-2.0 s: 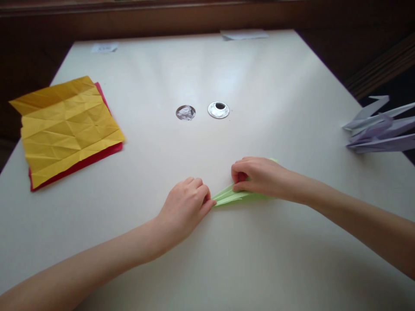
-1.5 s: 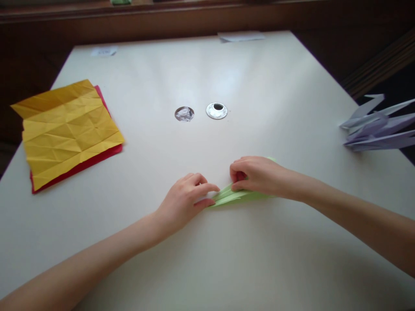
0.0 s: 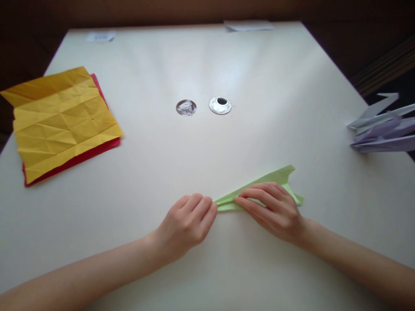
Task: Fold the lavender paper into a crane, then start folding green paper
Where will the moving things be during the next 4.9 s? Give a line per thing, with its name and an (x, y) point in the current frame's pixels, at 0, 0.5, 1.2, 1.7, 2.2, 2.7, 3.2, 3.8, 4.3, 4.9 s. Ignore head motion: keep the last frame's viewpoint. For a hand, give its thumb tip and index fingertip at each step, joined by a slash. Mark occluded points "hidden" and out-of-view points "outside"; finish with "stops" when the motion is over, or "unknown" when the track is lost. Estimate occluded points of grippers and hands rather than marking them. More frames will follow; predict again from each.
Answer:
folded light green paper: (258, 189) (258, 191) (260, 198) (260, 198) (259, 199) (259, 199) (259, 199) (259, 199) (259, 198) (263, 199)
left hand: (207, 209)/(213, 209) (213, 218)/(225, 211) (212, 220)/(219, 216) (212, 220)/(223, 213) (210, 216)/(220, 215) (213, 208)/(215, 213) (212, 211)/(220, 213) (213, 219)/(222, 215) (212, 219)/(221, 220) (222, 214)/(221, 221)
right hand: (247, 201)/(238, 204) (244, 206)/(238, 208) (242, 206)/(244, 212) (238, 204)/(243, 211) (237, 205)/(241, 213) (236, 205)/(239, 214) (234, 203)/(238, 211) (235, 203)/(240, 212) (237, 203)/(239, 210) (245, 209)/(243, 213)

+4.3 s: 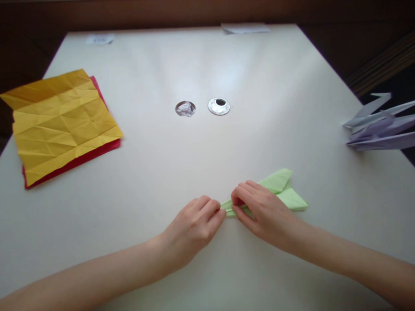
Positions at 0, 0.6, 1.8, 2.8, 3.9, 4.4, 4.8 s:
folded light green paper: (258, 197) (262, 198) (260, 199) (260, 204) (257, 194) (239, 164) (242, 163)
left hand: (212, 219)/(221, 219) (223, 213)/(222, 220) (224, 203)/(228, 207) (199, 214)/(208, 208) (222, 198)/(225, 196) (212, 179)/(215, 181) (210, 175)/(213, 175)
right hand: (237, 202)/(239, 209) (245, 208)/(243, 212) (241, 196)/(245, 202) (241, 195)/(246, 195) (237, 180)/(243, 180) (238, 172)/(238, 177) (233, 176)/(228, 178)

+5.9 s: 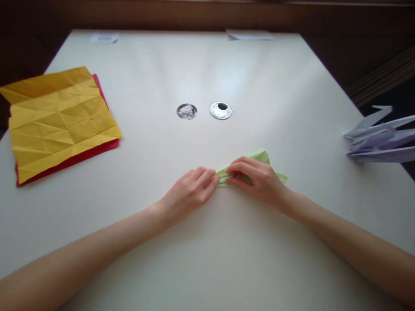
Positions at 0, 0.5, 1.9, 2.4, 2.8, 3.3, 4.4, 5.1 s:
left hand: (208, 184)/(218, 180) (204, 181)/(214, 181) (196, 185)/(202, 185) (195, 188)/(207, 184) (199, 190)/(206, 188) (193, 193)/(202, 191) (198, 190)/(201, 189) (209, 185)/(216, 186)

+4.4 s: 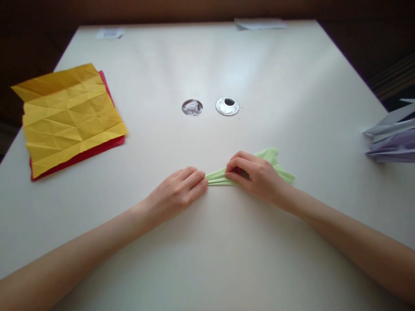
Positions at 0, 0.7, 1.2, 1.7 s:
left hand: (202, 188)/(206, 187) (214, 183)/(221, 184) (213, 187)/(223, 186) (217, 183)/(221, 185)
right hand: (231, 172)/(230, 176) (235, 180)/(230, 182) stops

